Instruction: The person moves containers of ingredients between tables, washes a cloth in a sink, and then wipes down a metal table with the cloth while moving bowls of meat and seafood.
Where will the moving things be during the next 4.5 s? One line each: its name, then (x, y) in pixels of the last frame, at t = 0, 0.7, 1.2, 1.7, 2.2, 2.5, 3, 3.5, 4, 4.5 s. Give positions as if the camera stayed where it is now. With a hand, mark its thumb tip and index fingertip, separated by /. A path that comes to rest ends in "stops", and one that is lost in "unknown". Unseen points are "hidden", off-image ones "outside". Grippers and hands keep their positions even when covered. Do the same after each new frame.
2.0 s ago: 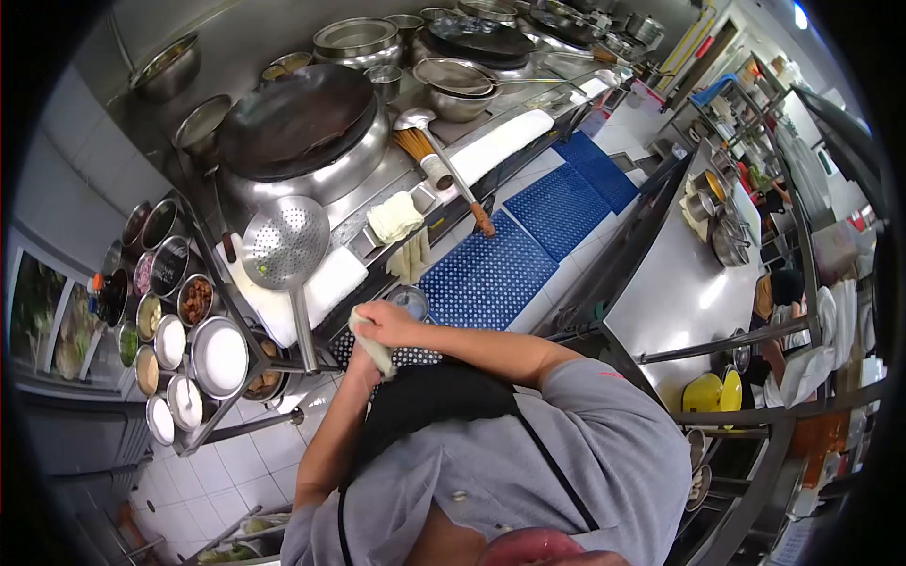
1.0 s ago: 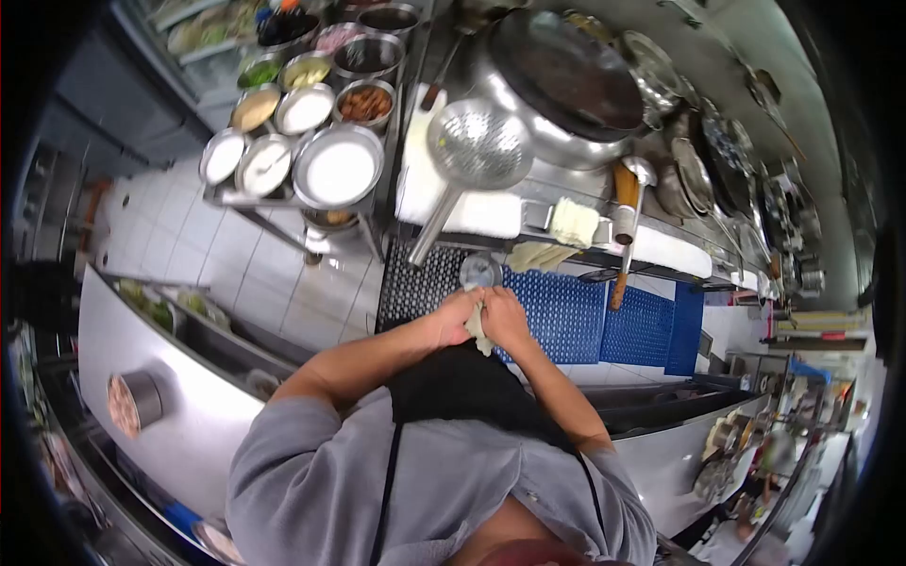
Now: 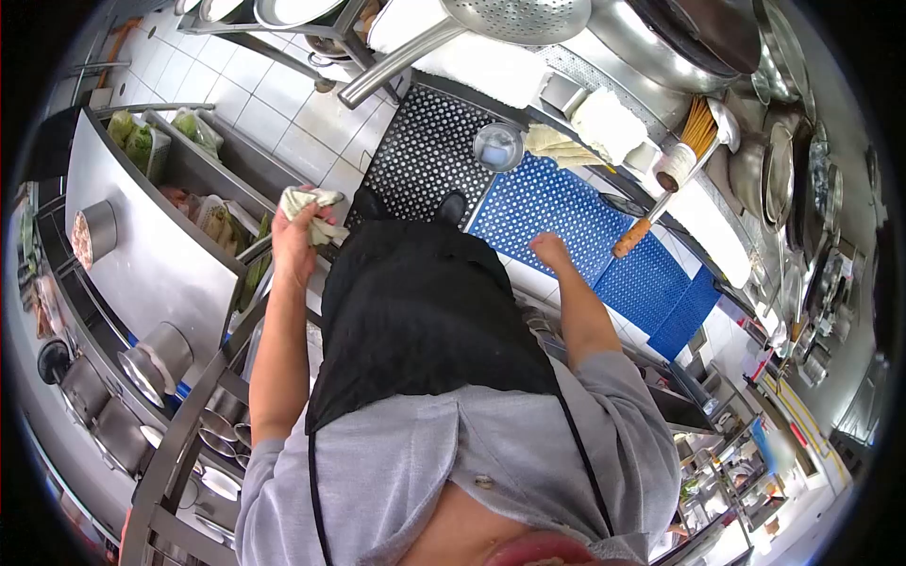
pale green cloth: (311, 212) (272, 210) (224, 208) (225, 229) (242, 231) (249, 225) (242, 227) (235, 228) (208, 224) (206, 173)
small steel pot with water: (497, 147) (497, 147) (497, 147) (497, 147) (497, 147) (497, 147) (478, 116) (458, 95) hidden hidden
left hand: (315, 203)/(313, 187) (270, 223)/(274, 192) (225, 225)/(214, 193) (229, 235)/(220, 223) (241, 235)/(233, 226) (253, 229)/(244, 222) (259, 228)/(249, 219) (249, 233)/(239, 223) (216, 227)/(201, 215) (206, 178)/(202, 170)
right hand: (528, 244)/(533, 246) (396, 211)/(402, 211) (465, 200)/(468, 202) (444, 166)/(448, 169) (491, 166)/(492, 175) (501, 168)/(501, 169) (483, 133)/(478, 132) (451, 137)/(449, 141) (300, 206)/(310, 207) (242, 81)/(244, 85)

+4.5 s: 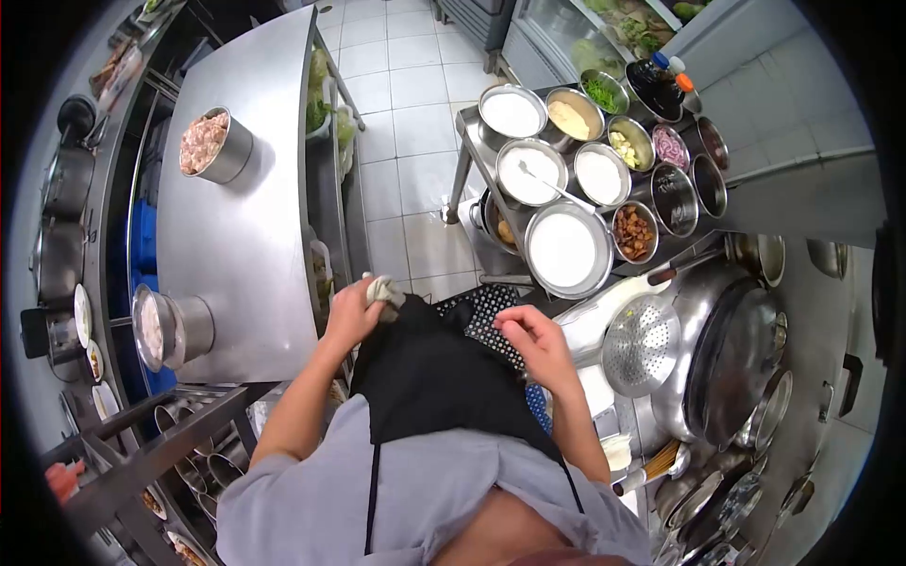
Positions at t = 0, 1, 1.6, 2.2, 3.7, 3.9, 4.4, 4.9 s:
pale green cloth: (384, 293) (395, 138) (363, 119) (419, 44) (470, 19) (446, 11) outside outside
left hand: (383, 299)/(381, 282) (398, 143)/(393, 143) (376, 100)/(363, 114) (423, 45)/(428, 46) (506, 22)/(510, 35) (461, 1)/(457, 11) outside unknown
right hand: (507, 326)/(500, 321) (553, 85)/(547, 104) (578, 91)/(573, 104) outside/(461, 4) (443, 22)/(441, 31) (432, 12)/(432, 26) outside outside

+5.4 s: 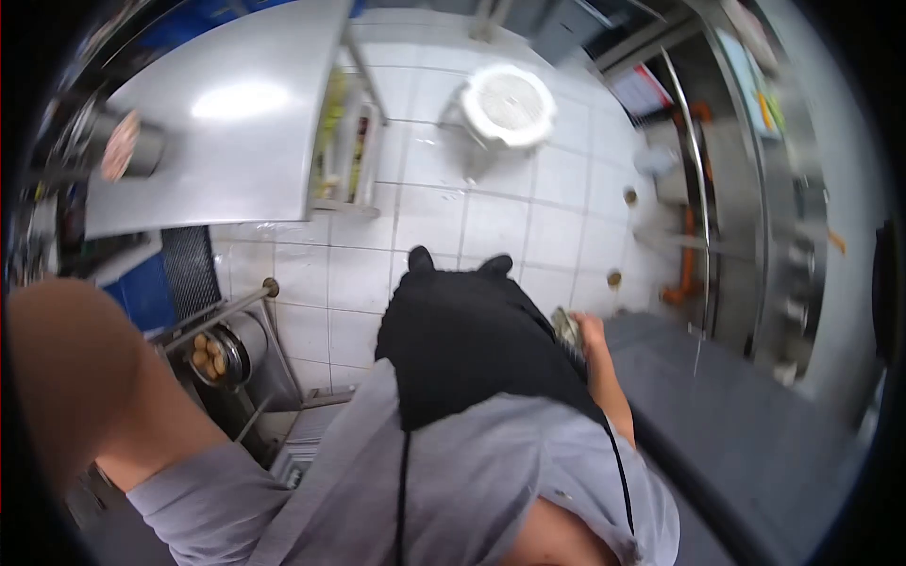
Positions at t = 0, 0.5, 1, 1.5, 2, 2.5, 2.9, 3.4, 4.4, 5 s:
pale green cloth: (566, 333) (584, 324) (662, 245) (753, 169) (796, 191) (792, 185) (783, 198) (789, 199) hidden (784, 187)
right hand: (573, 315)/(573, 318) (593, 313)/(594, 317) (673, 240)/(662, 237) (754, 167)/(745, 161) (801, 196)/(794, 195) (796, 195)/(793, 192) (794, 195)/(789, 190) (789, 203)/(788, 205) (801, 196)/(793, 195) (800, 192)/(793, 191)

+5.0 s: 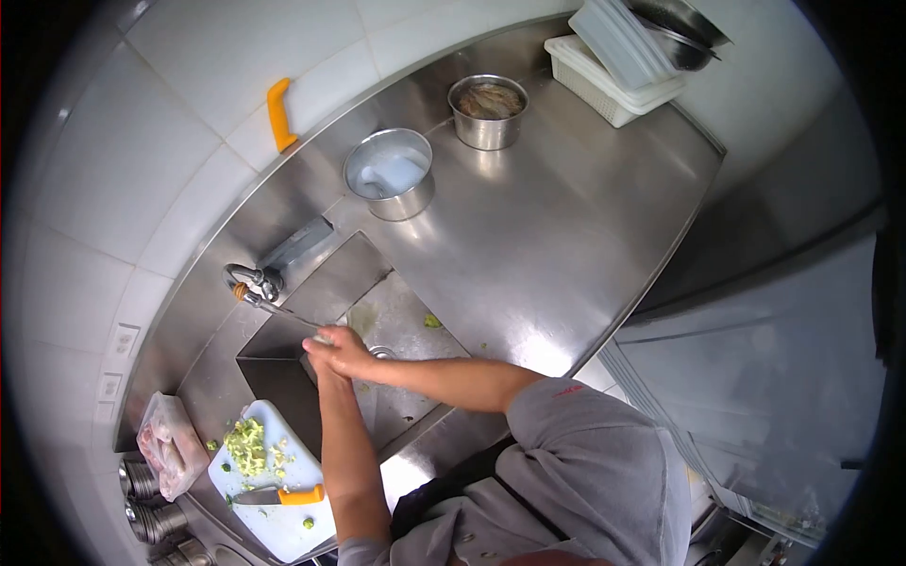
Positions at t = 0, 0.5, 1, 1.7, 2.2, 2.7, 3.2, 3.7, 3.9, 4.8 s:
pale green cloth: (323, 341) (326, 323) (367, 351) (344, 349) (363, 343) (333, 350) (321, 330) (348, 345) (332, 335) (317, 329)
left hand: (316, 331)/(326, 326) (321, 333)/(323, 328) (333, 328)/(339, 326) (301, 332)/(310, 339) (332, 320)/(335, 316) (313, 339)/(316, 337) (285, 337)/(289, 328) (339, 346)/(345, 336) (332, 346)/(325, 332) (263, 296)/(256, 283)
right hand: (306, 343)/(313, 335) (310, 316)/(321, 321) (313, 314)/(336, 320) (338, 318)/(352, 322) (307, 305)/(326, 308) (310, 342)/(315, 343) (332, 307)/(328, 306) (315, 323)/(323, 318) (306, 324)/(309, 317) (308, 317)/(297, 317)

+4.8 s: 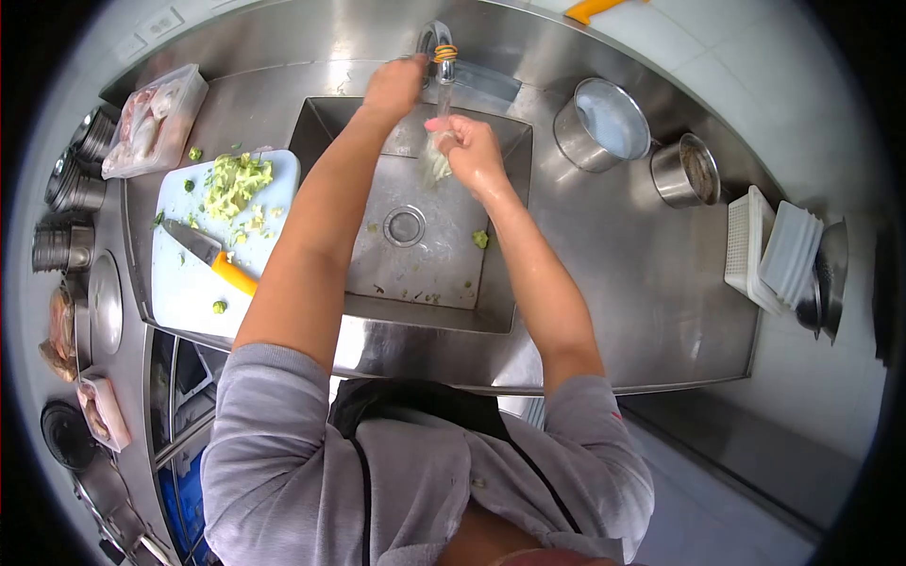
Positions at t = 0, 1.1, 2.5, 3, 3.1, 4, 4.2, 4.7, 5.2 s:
pale green cloth: (439, 156) (427, 187) (445, 223) hidden hidden hidden (436, 427) (408, 520) outside
left hand: (414, 79)/(419, 64) (444, 98)/(429, 74) (419, 186)/(424, 179) (518, 291)/(501, 288) (522, 311)/(503, 305) (527, 359)/(536, 341) (458, 450)/(454, 438) (403, 523)/(382, 524) outside
right hand: (444, 139)/(433, 128) (441, 162)/(437, 160) (479, 192)/(444, 203) (427, 220)/(462, 246) (415, 244)/(461, 252) (420, 312)/(437, 289) (409, 367)/(433, 355) (416, 503)/(425, 489) outside

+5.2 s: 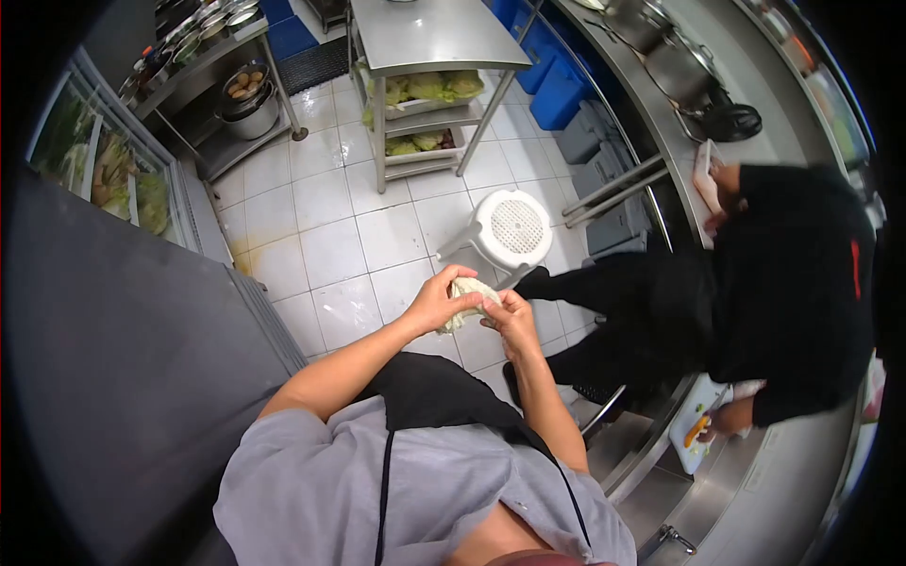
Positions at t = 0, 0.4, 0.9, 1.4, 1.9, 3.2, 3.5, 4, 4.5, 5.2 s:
pale green cloth: (469, 300) (415, 238) (363, 161) (303, 100) (285, 58) (389, 28) (386, 28) (407, 25) outside outside
left hand: (479, 297)/(474, 274) (392, 252)/(397, 234) (356, 168)/(356, 153) (301, 97)/(298, 98) (274, 71)/(273, 70) outside outside outside stops
right hand: (486, 299)/(488, 300) (437, 208)/(435, 213) (363, 166)/(350, 153) (327, 103)/(328, 97) (300, 51)/(310, 43) (373, 27)/(397, 19) (376, 25)/(402, 20) (411, 14)/(438, 19) outside outside

